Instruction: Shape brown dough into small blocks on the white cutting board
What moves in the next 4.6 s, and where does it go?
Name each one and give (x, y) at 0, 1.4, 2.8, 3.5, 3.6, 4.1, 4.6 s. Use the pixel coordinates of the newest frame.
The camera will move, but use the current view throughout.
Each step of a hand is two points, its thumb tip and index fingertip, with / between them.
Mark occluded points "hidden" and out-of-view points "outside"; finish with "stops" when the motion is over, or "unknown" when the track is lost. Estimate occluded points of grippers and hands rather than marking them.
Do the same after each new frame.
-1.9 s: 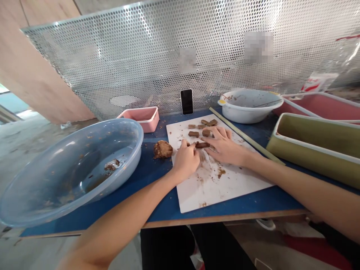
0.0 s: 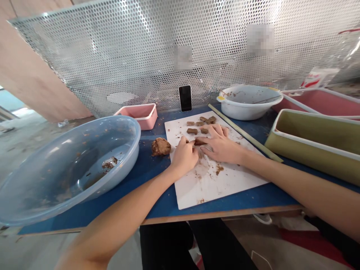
right hand: (201, 147)/(196, 141) (210, 137)/(203, 131) (207, 144)/(200, 141) (207, 145)/(200, 142) (207, 145)/(200, 142) (207, 143)/(201, 139) (205, 144)/(198, 140)

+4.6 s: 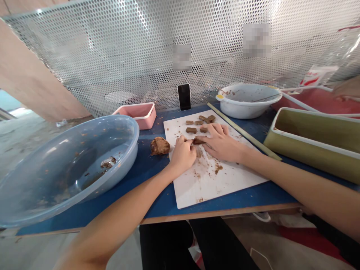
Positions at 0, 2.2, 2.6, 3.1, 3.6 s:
left hand: (191, 146)/(195, 147) (185, 139)/(192, 131) (170, 126)/(177, 122) (157, 123)/(162, 123) (157, 124)/(162, 125)
right hand: (204, 144)/(196, 139) (228, 139)/(233, 142) (188, 145)/(191, 147) (162, 155)/(165, 145) (162, 153)/(164, 148)

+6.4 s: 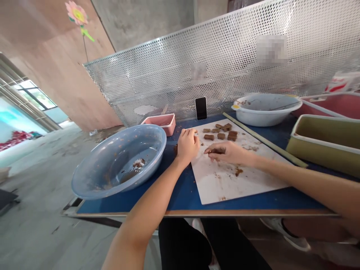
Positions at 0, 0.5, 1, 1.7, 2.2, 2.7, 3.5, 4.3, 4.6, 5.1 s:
brown dough strip: (217, 148) (217, 148) (217, 148) (217, 148) (217, 148) (217, 148) (217, 148) (217, 148) (217, 148) (223, 143)
small brown dough piece: (209, 151) (215, 153) (217, 152) (217, 152) (218, 155) (219, 153) (218, 154) (218, 166) (219, 152) hidden
left hand: (192, 137)/(199, 134) (200, 140)/(207, 138) (201, 140)/(207, 138) (198, 139)/(205, 138) (200, 140)/(207, 139) (200, 141)/(207, 139) (201, 141)/(208, 139) (200, 140)/(206, 136) (206, 138)/(209, 136) (224, 138)/(222, 147)
right hand: (207, 156)/(204, 155) (211, 156)/(209, 157) (214, 150)/(216, 157) (213, 155)/(208, 151) (216, 150)/(222, 163) (214, 154)/(216, 157) (214, 155)/(217, 160) (214, 164)/(218, 172) (216, 154)/(216, 155) (221, 144)/(218, 142)

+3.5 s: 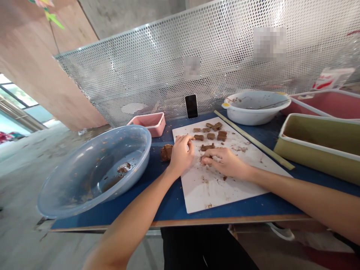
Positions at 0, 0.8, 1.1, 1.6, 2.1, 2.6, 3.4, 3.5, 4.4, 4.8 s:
small brown dough piece: (205, 158) (204, 172) (206, 157) hidden hidden hidden hidden hidden hidden hidden
left hand: (188, 144)/(195, 142) (188, 143)/(194, 138) (194, 141)/(197, 139) (210, 143)/(209, 151) (210, 145)/(208, 147) (209, 145)/(206, 151) (208, 148)/(207, 148) (208, 148)/(207, 150) (208, 145)/(204, 152) (207, 142)/(202, 148)
right hand: (201, 159)/(204, 165) (200, 171)/(204, 178) (202, 159)/(202, 160) (208, 148)/(205, 146) (208, 147)/(205, 140) (209, 147)/(205, 146) (208, 149)/(203, 145) (208, 149)/(203, 145) (215, 147)/(211, 151) (210, 149)/(201, 145)

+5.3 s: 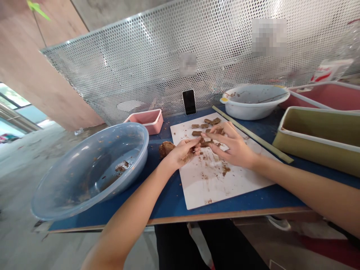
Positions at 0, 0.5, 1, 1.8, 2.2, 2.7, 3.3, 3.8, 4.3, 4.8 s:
left hand: (205, 137)/(201, 144) (207, 138)/(204, 146) (191, 132)/(194, 135) (191, 133)/(193, 134) (207, 140)/(205, 145) (208, 141)/(207, 145) (205, 138)/(204, 143) (194, 135)/(195, 138) (195, 138)/(197, 139) (195, 139)/(198, 141)
right hand: (209, 144)/(200, 138) (207, 141)/(205, 141) (211, 133)/(214, 137) (207, 139)/(208, 138) (206, 142)/(206, 139) (206, 143)/(204, 140) (207, 141)/(205, 139) (204, 143)/(203, 144) stops

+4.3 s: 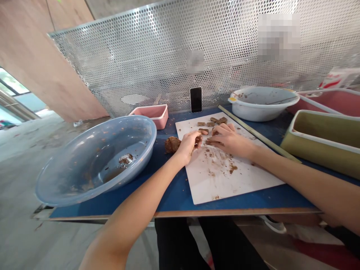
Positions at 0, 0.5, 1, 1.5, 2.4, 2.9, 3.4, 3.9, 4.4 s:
left hand: (203, 134)/(205, 136) (203, 135)/(206, 137) (204, 136)/(206, 137) (203, 136)/(206, 137) (201, 136)/(204, 138) (201, 137)/(205, 138) (202, 137)/(205, 139) (201, 144)/(207, 146) (198, 142)/(206, 138)
right hand: (210, 142)/(208, 142) (210, 142)/(209, 142) (210, 141)/(208, 142) (211, 142)/(209, 143) (210, 141)/(208, 140) (209, 140)/(209, 141) (209, 140)/(209, 143) (221, 135)/(213, 134) (230, 131)/(219, 134)

